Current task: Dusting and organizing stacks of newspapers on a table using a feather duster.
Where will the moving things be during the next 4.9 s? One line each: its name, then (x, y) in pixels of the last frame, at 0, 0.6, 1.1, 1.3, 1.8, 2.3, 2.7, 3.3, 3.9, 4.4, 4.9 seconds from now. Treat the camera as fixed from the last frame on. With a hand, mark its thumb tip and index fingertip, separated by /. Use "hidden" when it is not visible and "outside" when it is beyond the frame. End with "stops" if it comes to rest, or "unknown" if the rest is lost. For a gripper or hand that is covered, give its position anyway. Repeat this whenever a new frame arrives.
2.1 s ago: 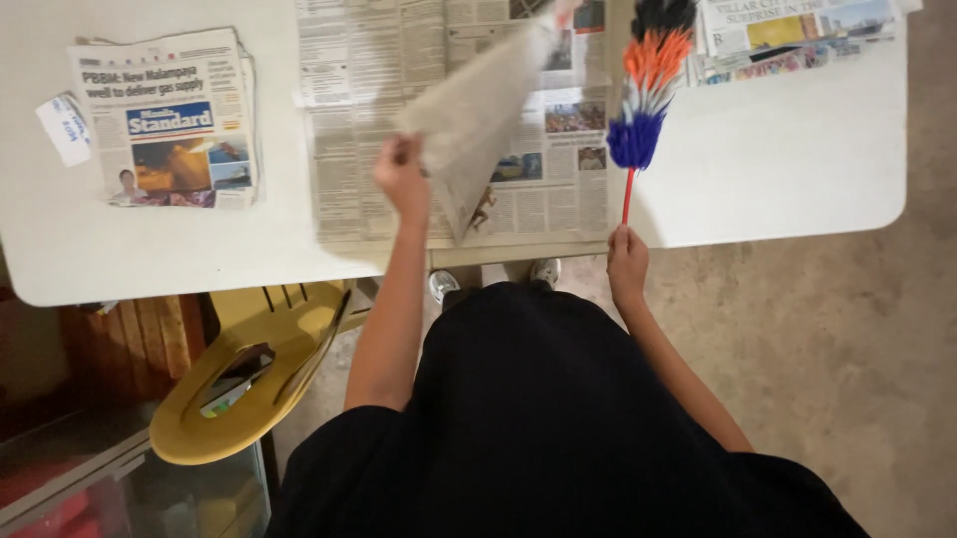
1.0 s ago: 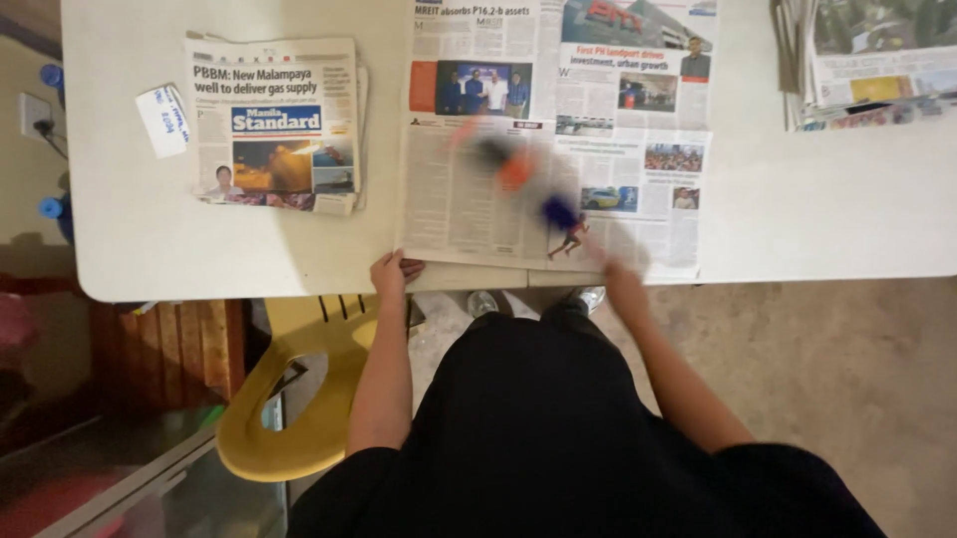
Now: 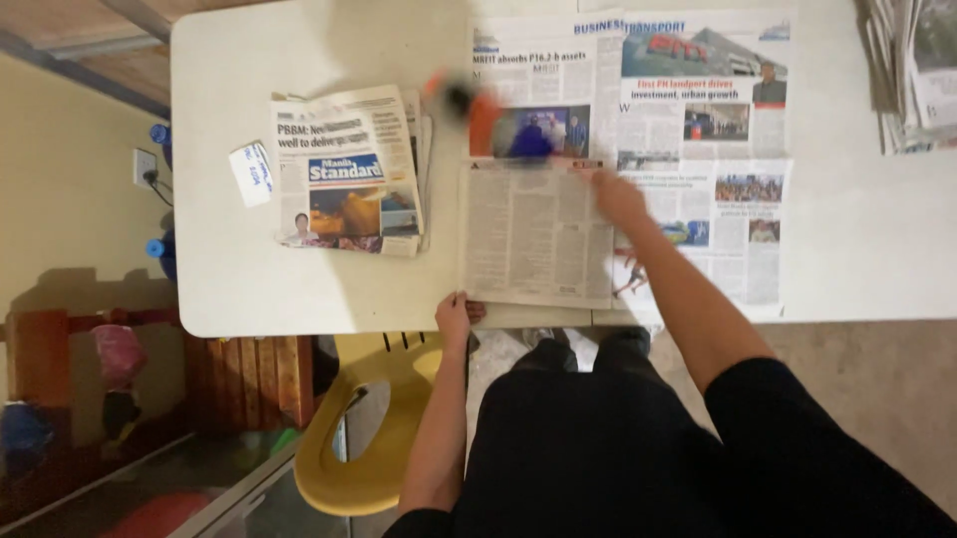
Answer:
multicolored feather duster with red handle: (508, 131) (662, 166) (659, 279) (808, 216) (797, 115) (842, 184) (850, 173) (850, 163) (727, 223) (731, 200) (667, 201)
newspaper with 'Peso hits record low' headline: (618, 161) (617, 166) (626, 155) (647, 158) (643, 168) (650, 165) (665, 175) (653, 172) (626, 168) stops
left hand: (461, 289)/(472, 296) (463, 290)/(474, 302) (515, 278)/(513, 292) (627, 284)/(614, 286) (742, 324)/(738, 297) (740, 299)/(732, 297) (751, 295)/(741, 292) (706, 260)/(701, 262) (525, 286)/(520, 286) (477, 293)/(471, 295) (469, 297)/(480, 305)
right hand: (605, 179)/(603, 177) (723, 262)/(721, 269) (758, 353)/(756, 351) (815, 323)/(808, 328) (823, 221)/(819, 233) (870, 293)/(856, 314) (838, 282)/(824, 294) (820, 278)/(824, 293) (792, 315)/(783, 331) (769, 304)/(769, 310) (709, 302)/(708, 308)

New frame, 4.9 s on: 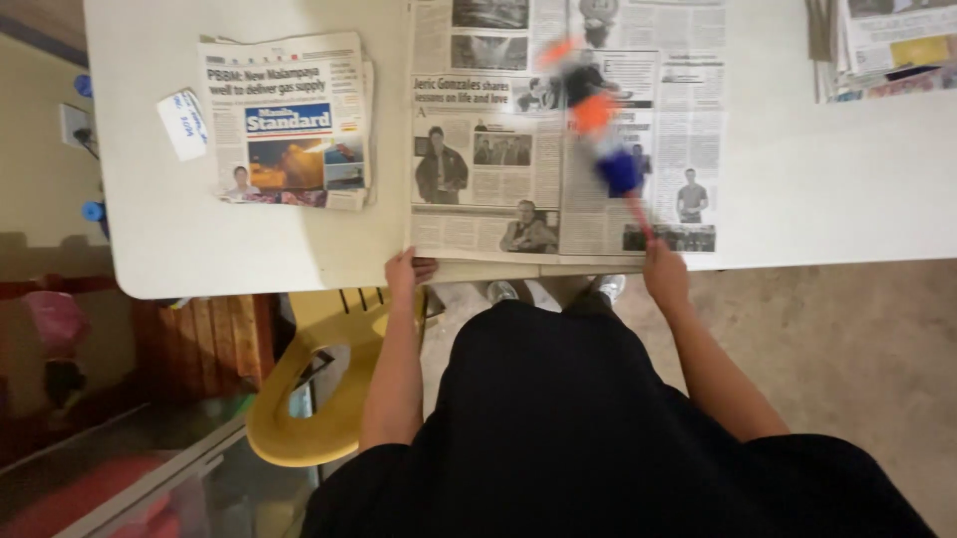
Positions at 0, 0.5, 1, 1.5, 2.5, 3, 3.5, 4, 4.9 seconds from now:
multicolored feather duster with red handle: (607, 145) (570, 65) (610, 33) (621, 165) (792, 180) (823, 132) (718, 125) (491, 257) (464, 100)
newspaper with 'Peso hits record low' headline: (567, 108) (567, 110) (568, 108) (569, 107) (580, 109) (587, 109) (514, 105) (486, 125) (486, 129)
left hand: (412, 245)/(424, 254) (420, 249)/(432, 260) (416, 247)/(429, 259) (412, 246)/(410, 248) (663, 265)/(677, 241) (617, 202)/(606, 196) (448, 217)/(453, 221) (419, 257)/(423, 260) (410, 255)/(417, 263)
right hand: (645, 246)/(645, 252) (591, 178)/(592, 188) (624, 153)/(622, 171) (668, 272)/(671, 272) (795, 287)/(788, 308) (796, 252)/(785, 279) (730, 244)/(727, 265) (601, 274)/(601, 266) (573, 157)/(582, 159)

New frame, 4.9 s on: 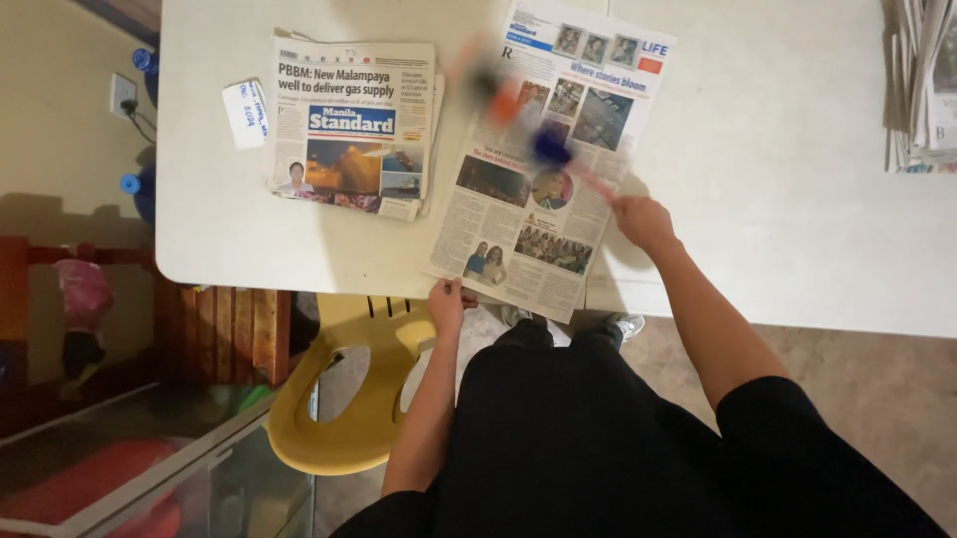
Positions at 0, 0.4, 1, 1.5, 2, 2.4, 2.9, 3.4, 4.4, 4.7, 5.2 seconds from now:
multicolored feather duster with red handle: (528, 129) (623, 164) (722, 181) (731, 180) stops
newspaper with 'Peso hits record low' headline: (550, 161) (555, 154) (558, 161) (553, 184) (535, 183) (546, 207) (566, 219) (803, 142) outside outside outside
left hand: (456, 278)/(462, 286) (441, 269)/(431, 272) (458, 268)/(442, 263) (457, 255)/(469, 251) (419, 176)/(462, 159) (490, 258)/(471, 235) (567, 285)/(558, 251) (716, 177)/(710, 159) (904, 148)/(868, 117) (799, 216)/(796, 191) (501, 215)/(488, 191)
right hand: (631, 198)/(638, 200) (676, 265)/(679, 280) (707, 290)/(718, 285) (619, 275)/(616, 265) (590, 241)/(588, 242) (626, 255)/(656, 237) (626, 263)/(621, 258) (753, 273)/(734, 259) outside outside (676, 263)/(669, 261)

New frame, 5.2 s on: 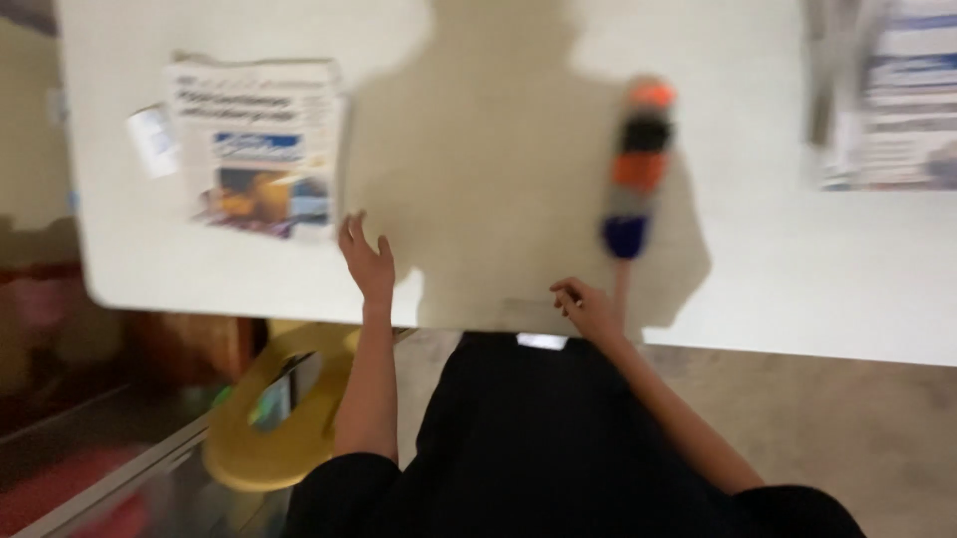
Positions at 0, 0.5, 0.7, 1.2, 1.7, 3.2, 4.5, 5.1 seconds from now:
newspaper with 'PBBM: New Malampaya' headline: (254, 148) (257, 148) (266, 155) (423, 227) (510, 238) (586, 182) (593, 269) (547, 260)
left hand: (383, 238)/(365, 214) (336, 225)/(319, 201) (341, 225)/(340, 218) (407, 268)/(404, 251) (423, 228)/(420, 219) (444, 255)/(449, 232) (556, 210)/(555, 209) (502, 183)/(515, 188)
right hand: (562, 291)/(556, 289) (453, 280)/(450, 278) (444, 272)/(441, 272) (516, 267)/(529, 260) (588, 285)/(586, 286) (767, 148)/(778, 151) (669, 191)/(685, 213) (627, 179)/(641, 185)

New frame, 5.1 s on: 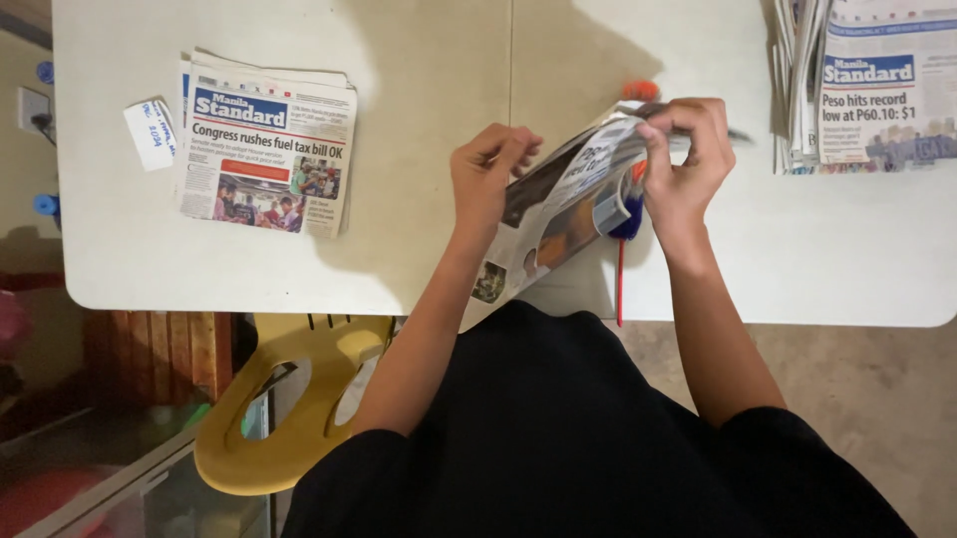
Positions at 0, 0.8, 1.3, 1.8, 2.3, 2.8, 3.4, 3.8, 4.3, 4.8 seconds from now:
multicolored feather duster with red handle: (632, 191) (632, 191) (632, 191) (632, 191) (632, 191) (632, 191) (664, 173) (547, 142) (530, 170) (637, 184)
newspaper with 'PBBM: New Malampaya' headline: (576, 202) (552, 221) (540, 224) (565, 161) (609, 102) (504, 125) (554, 135) (562, 139) (565, 141) (558, 137)
left hand: (527, 134)/(538, 141) (551, 133)/(552, 131) (555, 139)/(558, 132) (388, 91)/(349, 63) (525, 145)/(523, 140) (424, 157)/(412, 136) (483, 156)/(459, 125) (479, 246)/(461, 220) (474, 268)/(469, 250) (474, 265)/(472, 251)
right hand: (644, 120)/(659, 122) (627, 134)/(640, 135) (602, 144)/(588, 137) (760, 23)/(769, 10) unknown

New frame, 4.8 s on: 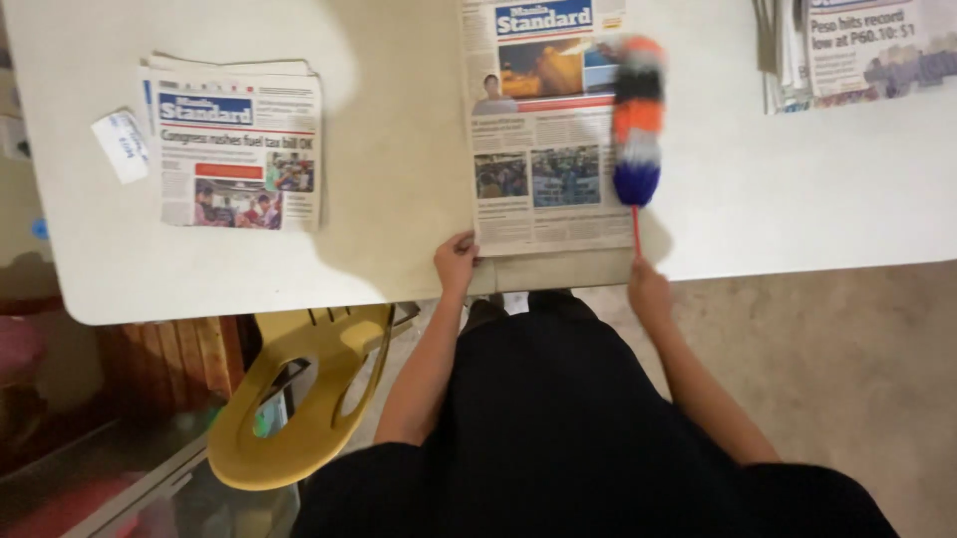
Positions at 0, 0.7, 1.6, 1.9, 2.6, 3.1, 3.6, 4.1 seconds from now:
multicolored feather duster with red handle: (637, 151) (666, 156) (578, 177) (749, 146) (756, 153) (671, 153) (565, 171) (429, 252)
newspaper with 'PBBM: New Malampaya' headline: (550, 108) (554, 110) (561, 98) (582, 111) (574, 102) (570, 124) (470, 128) (475, 129)
left hand: (476, 246)/(473, 232) (477, 248)/(477, 236) (496, 249)/(494, 235) (517, 243)/(511, 225) (634, 228)/(631, 226) (489, 172)/(483, 158) (330, 227)/(327, 211) (333, 266)/(341, 262)
right hand: (634, 265)/(637, 275) (630, 267)/(635, 273) (670, 237)/(674, 239) (739, 255)/(732, 267) (754, 274)/(746, 292) (697, 258)/(692, 270) (625, 256)/(629, 263) (537, 260)/(545, 260)

